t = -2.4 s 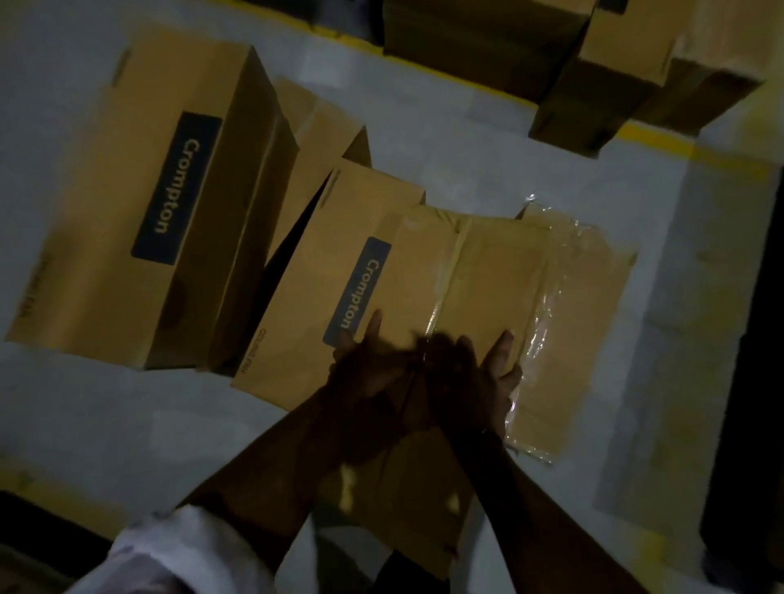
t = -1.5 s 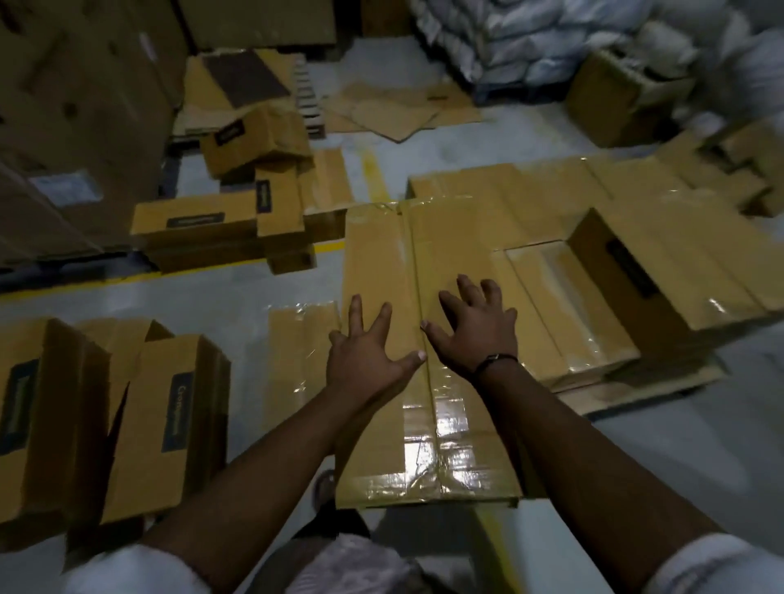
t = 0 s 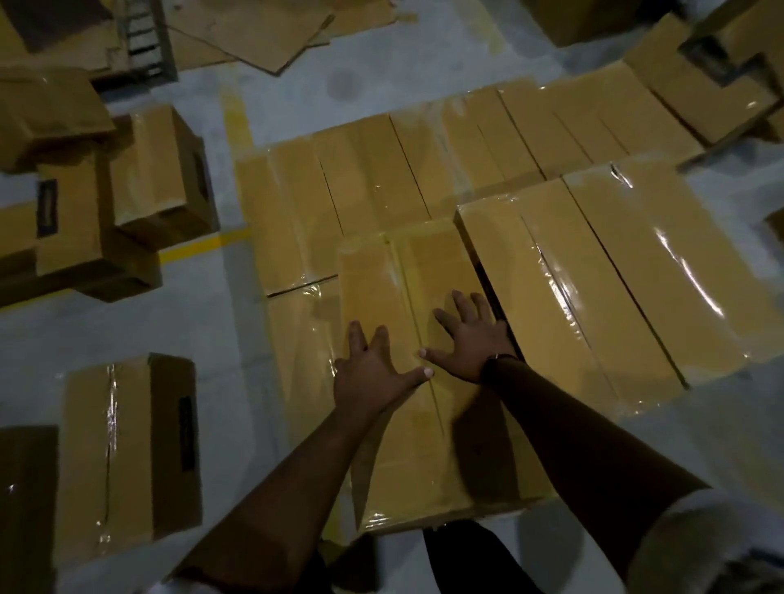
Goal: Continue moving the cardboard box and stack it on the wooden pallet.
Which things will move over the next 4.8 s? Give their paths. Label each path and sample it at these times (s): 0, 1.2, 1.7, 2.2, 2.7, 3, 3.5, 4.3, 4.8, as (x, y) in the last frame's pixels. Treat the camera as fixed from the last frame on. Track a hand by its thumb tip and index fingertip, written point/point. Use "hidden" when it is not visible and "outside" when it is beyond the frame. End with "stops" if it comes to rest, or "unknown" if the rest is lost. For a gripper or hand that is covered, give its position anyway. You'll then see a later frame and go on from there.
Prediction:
cardboard box with yellowish tape: (423, 367) (445, 337) (471, 368) (471, 369) (469, 371) (481, 377) (470, 348) (448, 335) (445, 330)
left hand: (434, 369)/(382, 326) (464, 417)/(434, 369) (482, 502)/(455, 441) (486, 490)/(463, 433) (479, 474)/(452, 420) (505, 482)/(461, 429) (465, 420)/(425, 403) (425, 365)/(387, 350) (424, 363)/(386, 350)
right hand: (421, 350)/(437, 310) (486, 390)/(483, 344) (552, 461)/(554, 406) (553, 455)/(541, 413) (549, 440)/(542, 414) (566, 470)/(557, 431) (535, 396)/(533, 354) (499, 357)/(504, 328) (486, 360)/(499, 320)

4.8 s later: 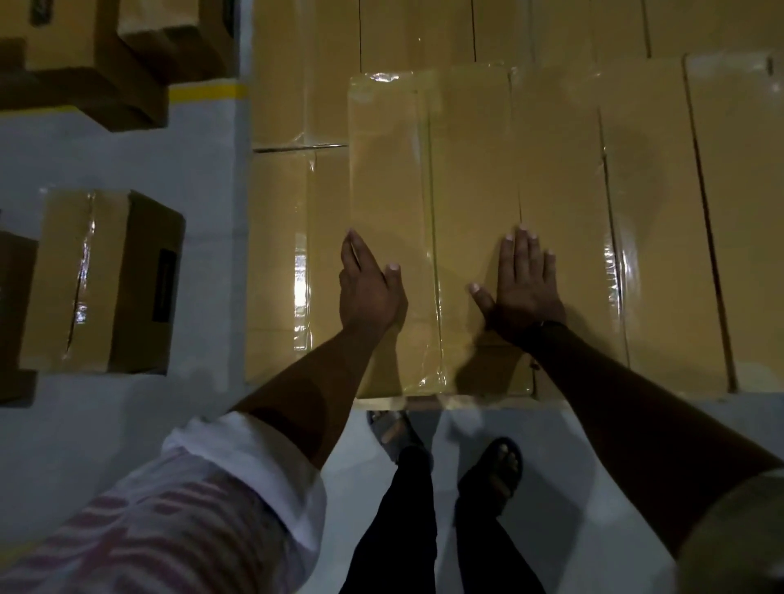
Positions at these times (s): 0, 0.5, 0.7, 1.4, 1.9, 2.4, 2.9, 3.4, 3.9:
left hand: (394, 264)/(352, 234) (392, 263)/(349, 233) (397, 266)/(352, 235) (392, 245)/(351, 211) (410, 245)/(369, 201) (410, 243)/(369, 201) (409, 241)/(370, 201) (410, 243)/(370, 202) (409, 248)/(370, 204)

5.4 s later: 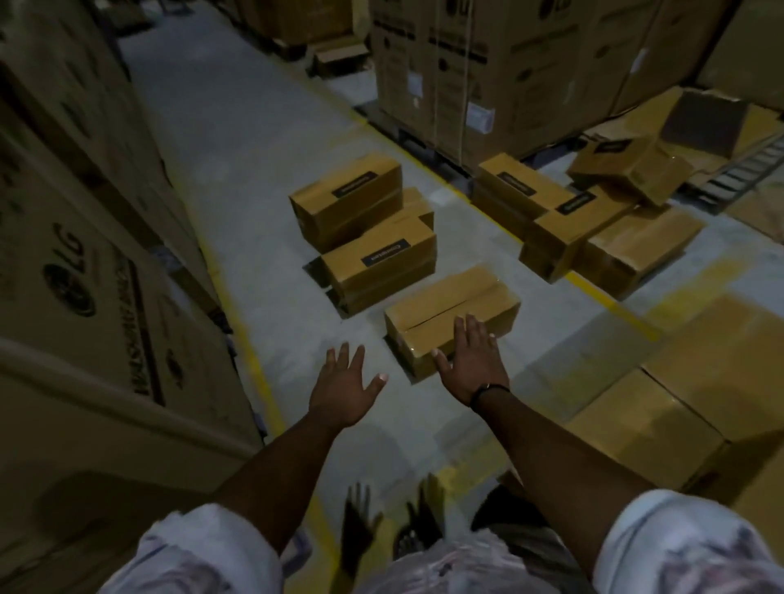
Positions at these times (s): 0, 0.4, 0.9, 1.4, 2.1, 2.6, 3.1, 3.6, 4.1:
cardboard box with shiny clear tape: (451, 315) (451, 315) (451, 315) (451, 315) (451, 322) (469, 304) (518, 278) (541, 313) (587, 376)
left hand: (383, 371)/(359, 344) (390, 324)/(371, 303) (433, 261)/(421, 251) (435, 263)/(430, 265) (447, 296)/(447, 285) (470, 273)/(469, 260) (515, 235)/(509, 223) (541, 261)/(535, 242) (587, 327)/(584, 296)
right hand: (437, 347)/(462, 315) (436, 310)/(461, 293) (464, 254)/(485, 250) (458, 272)/(479, 279) (453, 313)/(473, 320) (472, 291)/(489, 293) (534, 253)/(558, 256) (560, 283)/(593, 290) (607, 352)/(656, 365)

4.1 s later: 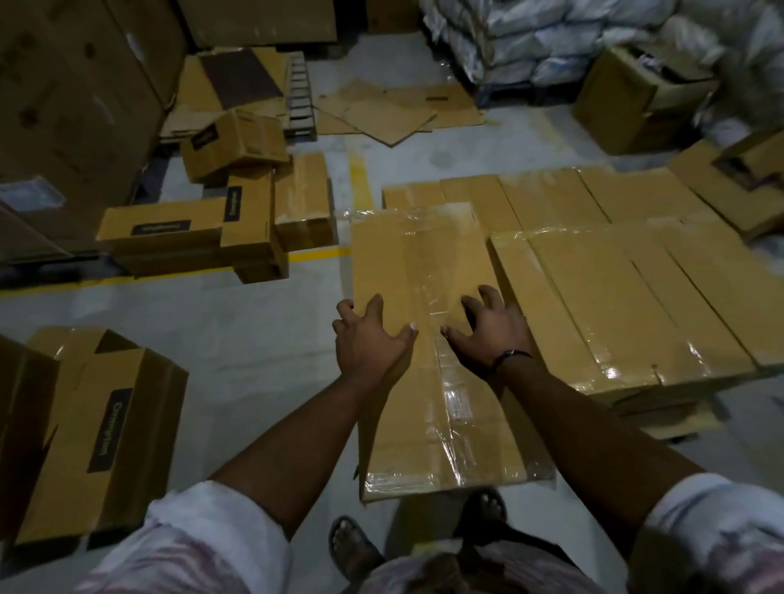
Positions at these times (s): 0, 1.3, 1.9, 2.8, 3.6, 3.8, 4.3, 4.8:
cardboard box with shiny clear tape: (432, 343) (477, 334) (471, 328) (480, 323) (477, 323) (478, 323) (477, 321) (477, 328)
left hand: (414, 324)/(379, 299) (473, 316)/(445, 302) (464, 331)/(447, 311) (472, 420)/(474, 388) (467, 419)/(474, 396) (465, 420)/(471, 395) (470, 415)/(469, 389) (460, 355)/(435, 346)
right hand: (443, 326)/(466, 298) (495, 315)/(504, 296) (493, 325)/(503, 303) (565, 404)/(550, 377) (563, 407)/(545, 384) (563, 405)/(545, 382) (560, 407)/(548, 385) (522, 348)/(529, 328)

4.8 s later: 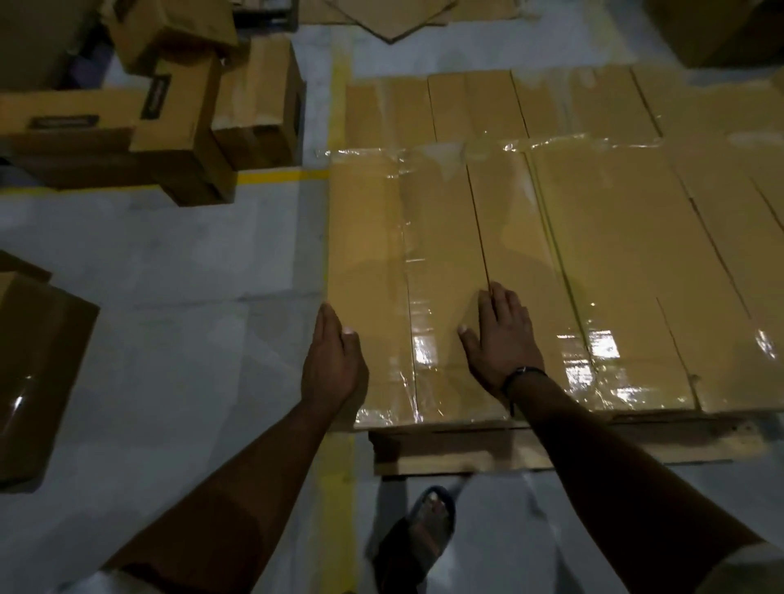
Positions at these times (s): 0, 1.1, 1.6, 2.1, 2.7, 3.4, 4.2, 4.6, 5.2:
cardboard box with shiny clear tape: (410, 284) (413, 302) (417, 305) (413, 304) (412, 304) (413, 305) (412, 304) (411, 277) (411, 277)
left hand: (352, 325)/(324, 306) (371, 233)/(343, 211) (352, 186)/(325, 177) (374, 198)/(350, 171) (375, 196)/(352, 171) (375, 198)/(351, 171) (374, 202)/(349, 181) (382, 265)/(353, 237) (306, 347)/(254, 289)
right hand: (466, 323)/(486, 291) (433, 252)/(462, 213) (430, 212)/(461, 180) (423, 194)/(456, 157) (427, 154)/(453, 138) (427, 163)/(456, 135) (441, 252)/(473, 220) (448, 277)/(478, 244) (387, 298)/(431, 244)

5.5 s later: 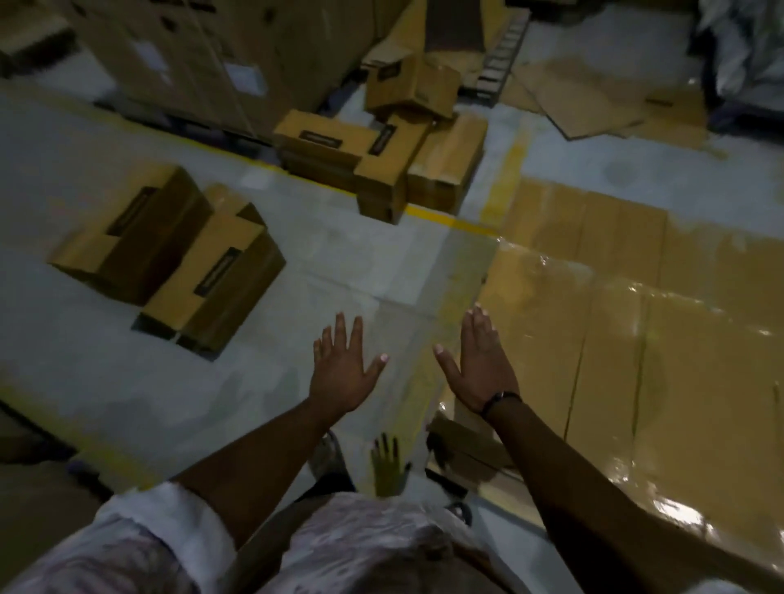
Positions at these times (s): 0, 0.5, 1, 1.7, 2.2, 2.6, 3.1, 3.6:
Crompton cardboard box: (216, 279) (216, 279) (216, 279) (216, 279) (245, 292) (268, 314) (287, 327) (320, 287)
left hand: (384, 354)/(356, 318) (206, 323)/(198, 308) (156, 280)/(134, 277) (173, 227)/(164, 233) (187, 259)/(167, 259) (207, 261)/(211, 271) (235, 278)/(228, 264) (263, 207)/(263, 189)
right hand: (440, 345)/(470, 311) (270, 286)/(303, 258) (184, 251)/(214, 228) (182, 226)/(209, 218) (190, 262)/(213, 262) (214, 265)/(238, 264) (246, 286)/(275, 273) (268, 203)/(309, 206)

